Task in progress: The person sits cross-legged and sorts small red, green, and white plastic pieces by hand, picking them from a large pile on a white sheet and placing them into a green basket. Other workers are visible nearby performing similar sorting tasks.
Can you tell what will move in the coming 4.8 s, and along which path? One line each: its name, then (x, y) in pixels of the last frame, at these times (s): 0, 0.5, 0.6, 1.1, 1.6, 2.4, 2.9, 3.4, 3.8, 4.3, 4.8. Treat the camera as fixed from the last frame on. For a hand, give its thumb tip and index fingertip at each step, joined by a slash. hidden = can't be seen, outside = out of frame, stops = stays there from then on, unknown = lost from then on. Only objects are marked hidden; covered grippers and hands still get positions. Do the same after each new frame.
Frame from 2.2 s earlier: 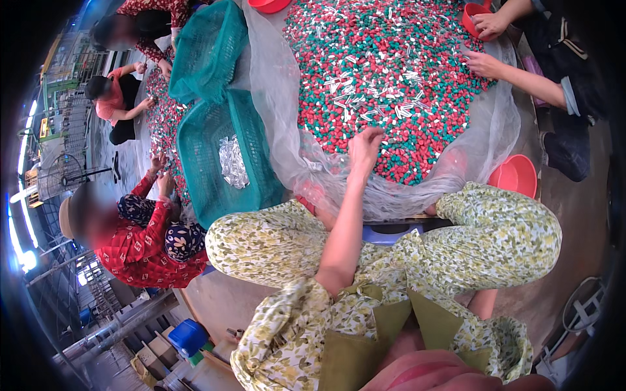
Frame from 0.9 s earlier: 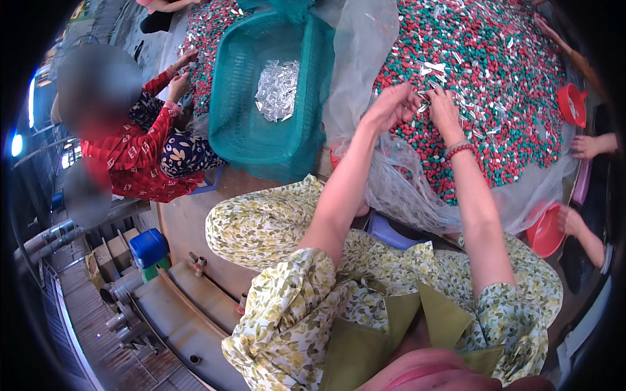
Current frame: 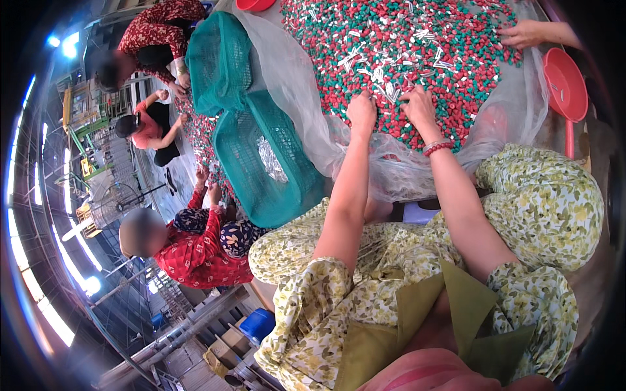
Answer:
first bunch of silvery strips: hidden (361, 82) hidden hidden hidden hidden (375, 92) (357, 97) (339, 102) (359, 94) (375, 87)
small bunch of silvery strips: hidden hidden hidden hidden hidden hidden hidden hidden hidden (424, 56) (436, 50)
left hand: (372, 97)/(367, 98) (354, 78)/(361, 75) (368, 76)/(365, 82) (374, 85)/(370, 93) (381, 78)/(377, 84) (364, 75)/(361, 83) (376, 86)/(376, 92) (405, 89)/(398, 86) (334, 85)/(338, 93) (373, 96)/(365, 93) (373, 90)/(369, 86)
right hand: (404, 107)/(402, 98) (397, 98)/(394, 89) (401, 92)/(400, 88) (413, 86)/(418, 72) (410, 83)/(414, 76) (414, 75)/(417, 71) (420, 71)/(420, 73) (420, 69)/(418, 68) (415, 99)/(413, 92) (426, 57)/(421, 60) (425, 39)/(417, 45)

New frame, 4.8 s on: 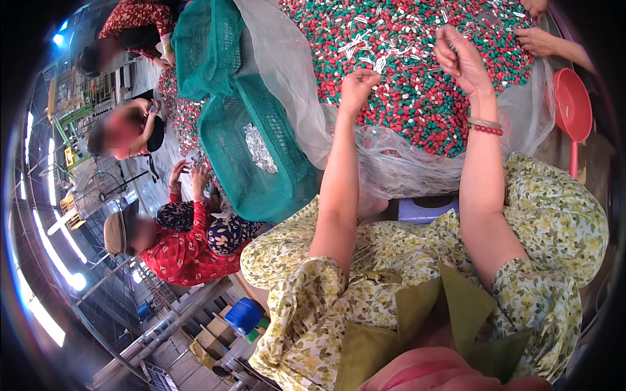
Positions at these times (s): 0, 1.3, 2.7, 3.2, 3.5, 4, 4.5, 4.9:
first bunch of silvery strips: (376, 78) hidden hidden hidden hidden (353, 76) (363, 73) (369, 71)
small bunch of silvery strips: (452, 48) hidden hidden hidden hidden hidden hidden (446, 70)
left hand: (373, 81)/(369, 77) (378, 78)/(382, 80) (386, 76)/(378, 71) (381, 62)/(382, 63) (395, 59)/(390, 59) (344, 68)/(358, 75) (413, 73)/(401, 67) (369, 64)/(372, 69)
right hand: (442, 34)/(431, 39) (411, 61)/(411, 58) (458, 61)/(454, 44) (433, 79)/(429, 70) (434, 72)/(433, 69) (444, 69)/(445, 68) (432, 75)/(437, 77) (442, 58)/(439, 55)

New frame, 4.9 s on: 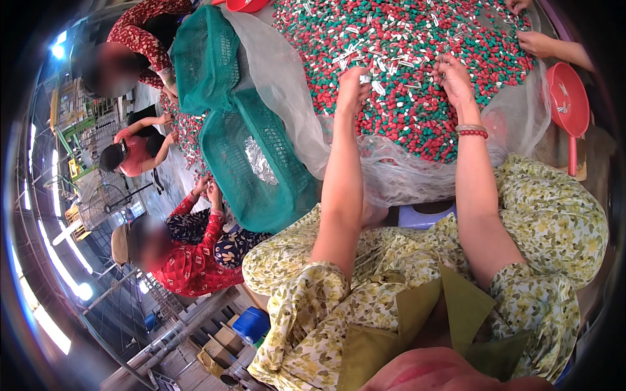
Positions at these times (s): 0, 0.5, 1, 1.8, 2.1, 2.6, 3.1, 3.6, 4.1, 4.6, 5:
first bunch of silvery strips: (364, 80) (355, 88) (346, 98) hidden hidden (342, 85) (362, 93) (374, 99) (384, 105) hidden hidden
small bunch of silvery strips: (440, 74) hidden hidden (447, 56) hidden hidden hidden (430, 60) (386, 103) hidden hidden
left hand: (364, 73)/(366, 78) (388, 84)/(369, 84) (338, 86)/(346, 95) (384, 94)/(374, 92) (377, 85)/(371, 87) (328, 71)/(338, 84) (400, 81)/(390, 81) (366, 80)/(374, 91) (361, 89)/(369, 76) (269, 132)/(267, 112) (391, 71)/(401, 61)
right hand: (436, 62)/(433, 60) (414, 75)/(416, 77) (424, 75)/(424, 69) (447, 40)/(437, 49) (419, 47)/(414, 55) (414, 70)/(418, 78) (404, 90)/(413, 89) (425, 43)/(423, 50) (362, 92)/(360, 81) (428, 52)/(430, 43) (425, 75)/(415, 58)

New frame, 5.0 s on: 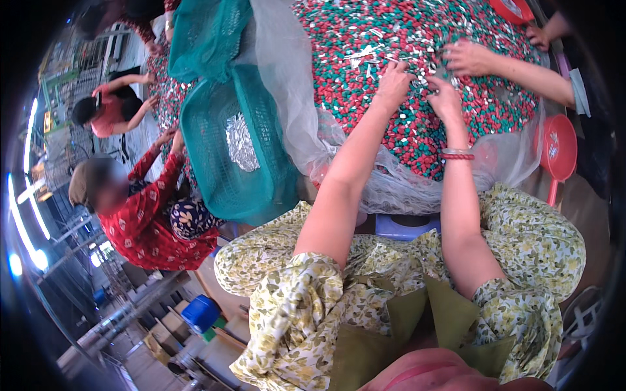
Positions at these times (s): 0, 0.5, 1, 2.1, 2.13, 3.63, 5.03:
second bunch of silvery strips: hidden hidden (374, 96) hidden hidden (382, 85) hidden
left hand: (402, 82)/(414, 76) (388, 105)/(386, 98) (373, 82)/(379, 84) (390, 110)/(386, 103) (391, 109)/(386, 104) (376, 75)/(383, 77) (379, 86)/(377, 95)
right hand: (434, 95)/(428, 76) (413, 110)/(409, 103) (412, 117)/(405, 104) (409, 103)/(410, 100) (408, 103)/(411, 102) (477, 86)/(467, 89) (429, 82)/(427, 94)

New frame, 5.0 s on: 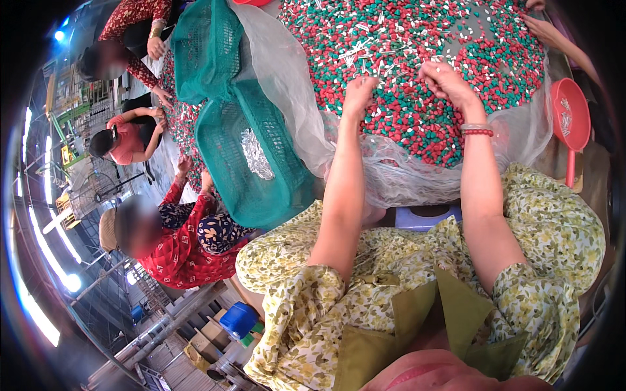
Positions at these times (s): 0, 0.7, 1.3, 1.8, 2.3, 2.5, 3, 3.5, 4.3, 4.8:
second bunch of silvery strips: hidden (398, 73) (395, 107) hidden hidden hidden hidden hidden hidden hidden
left hand: (375, 79)/(375, 88) (404, 78)/(392, 77) (370, 89)/(388, 80) (277, 143)/(265, 127) (351, 83)/(352, 74) (381, 80)/(372, 68) (397, 80)/(393, 74) (362, 87)/(365, 81) (387, 85)/(380, 81) (407, 67)/(400, 66)
right hand: (422, 66)/(423, 79) (428, 77)/(428, 79) (373, 98)/(369, 88) (356, 71)/(348, 62) (424, 51)/(421, 31) (430, 74)/(432, 67) (413, 86)/(408, 69) (416, 91)/(415, 94) (417, 92)/(414, 87) (425, 82)/(428, 80)

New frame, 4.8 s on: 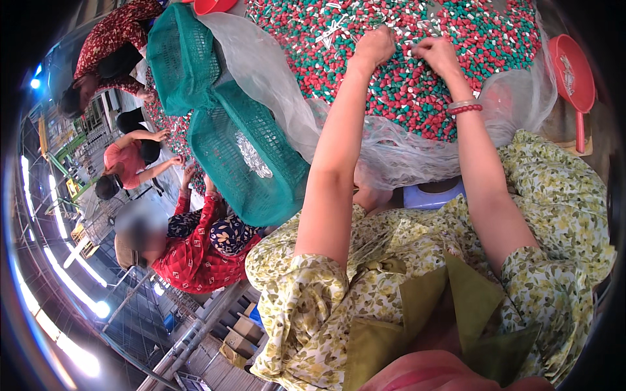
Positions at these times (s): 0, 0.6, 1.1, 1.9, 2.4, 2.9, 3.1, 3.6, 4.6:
third bunch of silvery strips: hidden (325, 79) hidden hidden hidden hidden (375, 60) (307, 45) (367, 54)
small bunch of silvery strips: hidden (441, 34) hidden hidden (438, 47) (452, 40) (450, 38) (380, 49) hidden
left hand: (393, 38)/(385, 38) (318, 74)/(332, 71) (374, 56)/(366, 57) (362, 56)/(360, 50) (366, 78)/(357, 75) (378, 59)/(365, 58) (378, 62)/(373, 64) (286, 34)/(298, 41) (374, 60)/(368, 69)
right hand: (414, 52)/(418, 49) (440, 18)/(435, 26) (411, 31)/(406, 39) (397, 64)/(401, 61) (438, 36)/(427, 33) (453, 22)/(440, 18) (448, 25)/(434, 21) (380, 44)/(381, 46) (405, 40)/(410, 38)

